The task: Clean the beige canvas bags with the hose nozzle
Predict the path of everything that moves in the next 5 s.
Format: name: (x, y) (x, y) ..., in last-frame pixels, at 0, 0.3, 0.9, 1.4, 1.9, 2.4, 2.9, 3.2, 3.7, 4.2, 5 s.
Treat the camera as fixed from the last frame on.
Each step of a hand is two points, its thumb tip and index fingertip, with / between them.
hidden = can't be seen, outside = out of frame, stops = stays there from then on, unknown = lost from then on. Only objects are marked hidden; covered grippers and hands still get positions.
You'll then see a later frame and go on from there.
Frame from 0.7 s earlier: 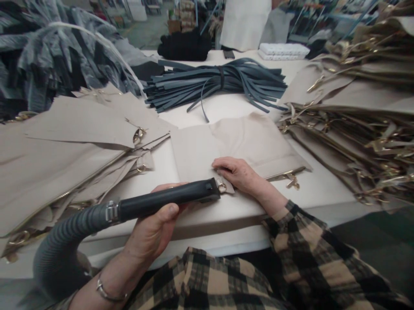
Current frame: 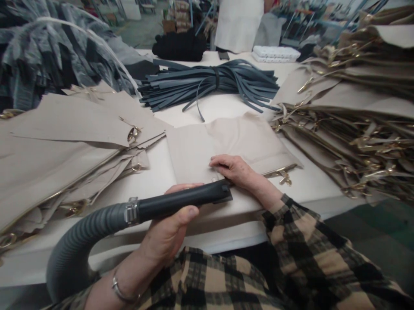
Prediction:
black hose nozzle: (184, 199) (165, 183) (164, 186) (165, 187) (166, 186) (167, 186) (161, 196) (199, 192) (170, 195) (162, 184) (174, 175)
left hand: (197, 205)/(192, 188) (175, 186)/(169, 174) (175, 188)/(173, 178) (175, 188)/(170, 179) (175, 186)/(172, 178) (174, 187)/(171, 179) (167, 202)/(173, 183) (210, 198)/(205, 183) (178, 200)/(179, 183) (166, 184)/(162, 174) (186, 179)/(179, 167)
right hand: (217, 167)/(209, 167) (220, 169)/(213, 172) (230, 191)/(226, 192) (231, 194)/(232, 200) (226, 191)/(226, 197) (237, 199)/(240, 205) (224, 178)/(217, 180) (229, 173)/(219, 175) (232, 177)/(225, 174) (212, 195)/(211, 184) (209, 200)/(206, 169)

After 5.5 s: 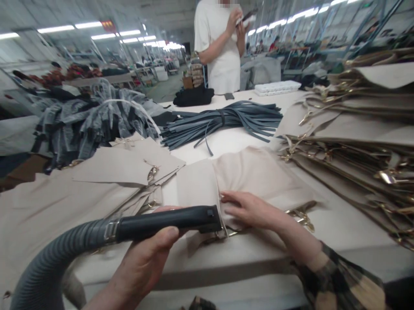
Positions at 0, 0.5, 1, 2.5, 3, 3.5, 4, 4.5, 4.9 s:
black hose nozzle: (169, 221) (149, 189) (172, 168) hidden hidden (122, 263) (163, 246) (165, 220) (150, 205)
beige canvas bag: (245, 188) (245, 190) (244, 188) (223, 190) (226, 216) (217, 202) (226, 188) (225, 176) (200, 204)
left hand: (176, 223)/(175, 209) (154, 186)/(153, 183) (178, 164)/(173, 165) unknown
right hand: (223, 210)/(217, 193) (200, 191)/(198, 184) (201, 198)/(203, 193) (270, 204)/(258, 197) (231, 211)/(240, 225) (237, 187)/(232, 192) (243, 176)/(224, 177) (231, 172)/(217, 170) (211, 198)/(192, 192)

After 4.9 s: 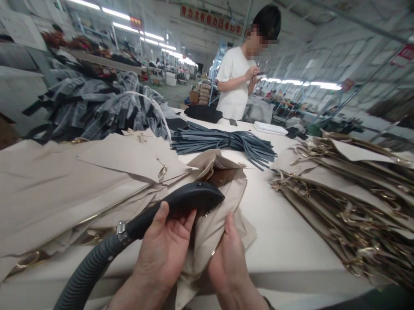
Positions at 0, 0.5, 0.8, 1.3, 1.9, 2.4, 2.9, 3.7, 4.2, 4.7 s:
black hose nozzle: (178, 202) (184, 189) (174, 201) (185, 218) (207, 212) (221, 206) (221, 206) (174, 241) (163, 261) (174, 241)
beige canvas bag: (217, 211) (221, 228) (232, 212) (226, 194) (229, 191) (231, 188) (231, 188) (232, 205) (229, 203) hidden
left hand: (168, 201)/(169, 198) (180, 182)/(179, 182) (176, 195)/(173, 192) (189, 213)/(186, 209) (214, 210)/(209, 207) (230, 206)/(221, 200) (229, 208)/(221, 202) (179, 249)/(180, 230) (162, 269)/(168, 246) (182, 243)/(176, 229)
right hand: (228, 208)/(209, 199) (224, 236)/(218, 239) (251, 204)/(242, 185) (243, 216)/(239, 214) (239, 222)/(233, 202) (237, 228)/(235, 195) (236, 226)/(233, 200) (236, 231)/(231, 235) (208, 224)/(205, 226) unknown

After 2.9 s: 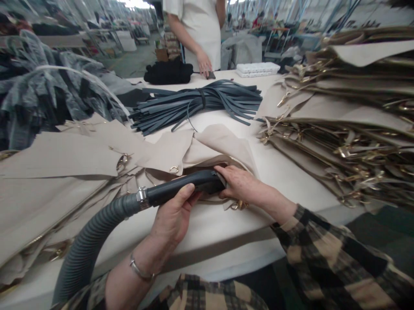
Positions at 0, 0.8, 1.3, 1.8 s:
black hose nozzle: (186, 184) (108, 251) (96, 277) (113, 249)
beige canvas bag: (208, 157) (209, 176) (207, 174) hidden
left hand: (193, 184)/(187, 179) (107, 262)/(125, 230) (82, 295)/(112, 253) (117, 251)/(121, 230)
right hand: (220, 194)/(213, 169) (217, 201)/(214, 206) (188, 202)/(185, 204) unknown

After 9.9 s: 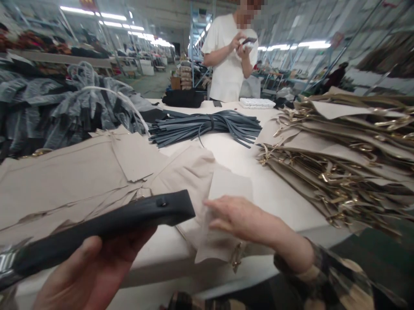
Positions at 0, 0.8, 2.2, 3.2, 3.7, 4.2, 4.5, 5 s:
black hose nozzle: (113, 224) (204, 176) (230, 184) (169, 224) (159, 247) (132, 248) (139, 254) (137, 264)
beige canvas bag: (201, 196) (206, 202) (208, 204) (206, 191) (204, 190) (201, 192) stops
left hand: (94, 224)/(114, 206) (213, 176)/(205, 177) (235, 184)/(230, 188) (179, 225)/(172, 218) (169, 252)/(169, 234) (136, 251)/(142, 235) (144, 260)/(155, 239) (144, 267)/(151, 249)
right hand: (209, 227)/(203, 208) (217, 208)/(217, 212) (219, 219)/(216, 218) (212, 212)/(202, 208) (212, 207)/(204, 202) (211, 212)/(202, 207) (206, 235)/(205, 234) (206, 234)/(203, 238)

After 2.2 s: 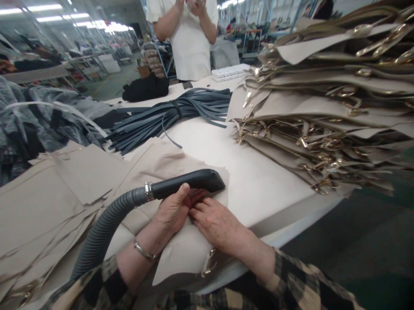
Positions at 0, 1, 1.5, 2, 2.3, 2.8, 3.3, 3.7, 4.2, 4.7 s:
black hose nozzle: (189, 182) (102, 260) (91, 293) outside outside outside outside outside (83, 308) (49, 308)
beige canvas bag: (178, 207) (174, 192) (172, 191) (167, 196) (163, 198) (164, 198) (163, 196) (159, 199) (167, 195) (168, 191)
left hand: (190, 183)/(195, 184) (111, 259)/(112, 248) (97, 300)/(110, 269) outside/(68, 283) outside/(90, 282) outside/(91, 292) outside/(84, 297) outside/(80, 301) outside/(96, 287) outside/(67, 284)
right hand: (192, 220)/(191, 219) (184, 215)/(174, 212) (184, 208)/(176, 205) (182, 215)/(173, 212) (177, 244)/(175, 243) (177, 242)/(177, 246) (177, 249)/(178, 252) (175, 248)/(175, 254) (194, 217)/(182, 213) (183, 225)/(175, 221)

